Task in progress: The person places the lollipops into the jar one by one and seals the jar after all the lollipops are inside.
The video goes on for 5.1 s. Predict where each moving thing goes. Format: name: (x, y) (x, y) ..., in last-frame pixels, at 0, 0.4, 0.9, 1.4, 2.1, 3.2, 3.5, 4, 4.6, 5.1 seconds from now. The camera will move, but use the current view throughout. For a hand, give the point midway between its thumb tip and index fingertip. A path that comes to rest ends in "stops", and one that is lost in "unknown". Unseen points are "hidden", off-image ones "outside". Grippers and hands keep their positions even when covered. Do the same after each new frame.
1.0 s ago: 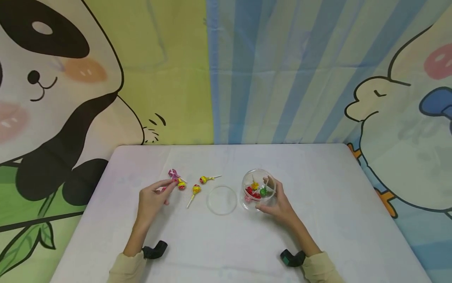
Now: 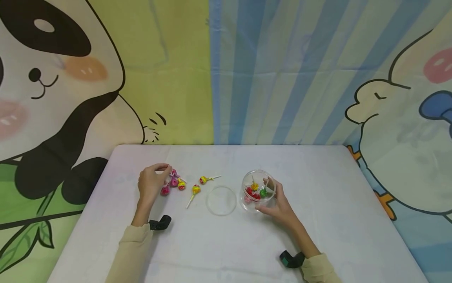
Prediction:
pink lollipop: (174, 182) (173, 190) (174, 192) (184, 190) (253, 183) (261, 194) stops
left hand: (166, 167) (157, 192) (157, 199) (172, 191) (241, 179) (258, 190) (259, 188) (225, 208) (175, 182) (174, 178)

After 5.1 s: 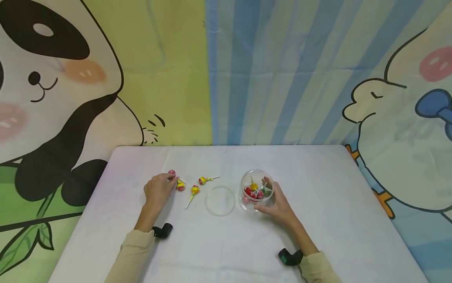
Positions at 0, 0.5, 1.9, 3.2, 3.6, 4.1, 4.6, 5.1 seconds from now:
pink lollipop: hidden hidden (235, 183) (258, 195) stops
left hand: (173, 179) (169, 180) (220, 182) (256, 193) (250, 189) (203, 215) (185, 211) (185, 205)

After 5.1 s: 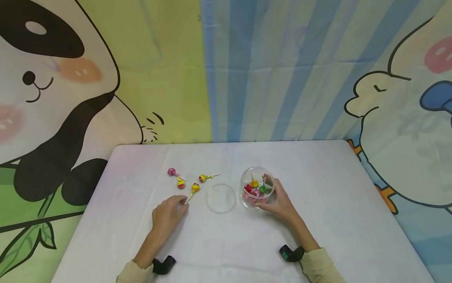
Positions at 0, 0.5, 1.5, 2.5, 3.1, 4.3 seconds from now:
yellow lollipop: (196, 188) (196, 190) (252, 186) (260, 194) stops
left hand: (185, 204) (183, 196) (239, 180) (257, 188) (235, 198) (210, 186)

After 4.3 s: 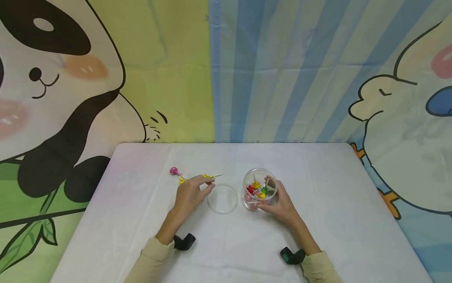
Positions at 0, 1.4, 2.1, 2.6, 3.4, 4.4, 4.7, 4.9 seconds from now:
yellow lollipop: (206, 176) (213, 185) (213, 182) (252, 184) (265, 190) (266, 195) stops
left hand: (212, 186) (216, 172) (211, 176) (239, 179) (258, 187) (235, 187) (203, 198) (195, 201)

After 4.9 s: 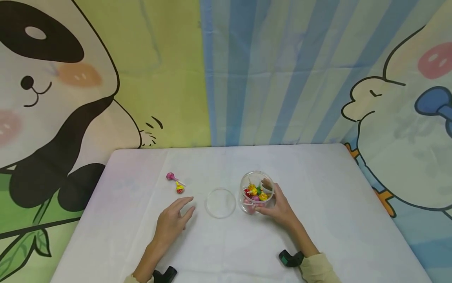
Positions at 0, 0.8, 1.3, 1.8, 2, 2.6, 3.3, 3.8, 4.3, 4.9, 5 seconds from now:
pink lollipop: (170, 176) (170, 176) hidden hidden hidden (180, 191) (222, 193) (249, 188) (254, 187) (262, 196) (261, 197)
left hand: (192, 206) (179, 180) (181, 184) (184, 181) (183, 180) (173, 190) (203, 191) (229, 191) (236, 190) (255, 195) (255, 196)

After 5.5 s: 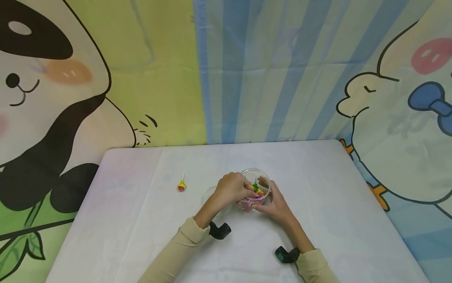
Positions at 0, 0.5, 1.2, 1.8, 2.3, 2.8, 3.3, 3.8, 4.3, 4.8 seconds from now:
yellow and red lollipop: (182, 186) (182, 186) (182, 186) hidden hidden (182, 192) (180, 194) (203, 195) (232, 184) (249, 189)
left hand: (252, 196) (218, 184) (178, 173) (184, 173) (191, 177) (178, 187) (169, 197) (189, 198) (219, 188) (244, 188)

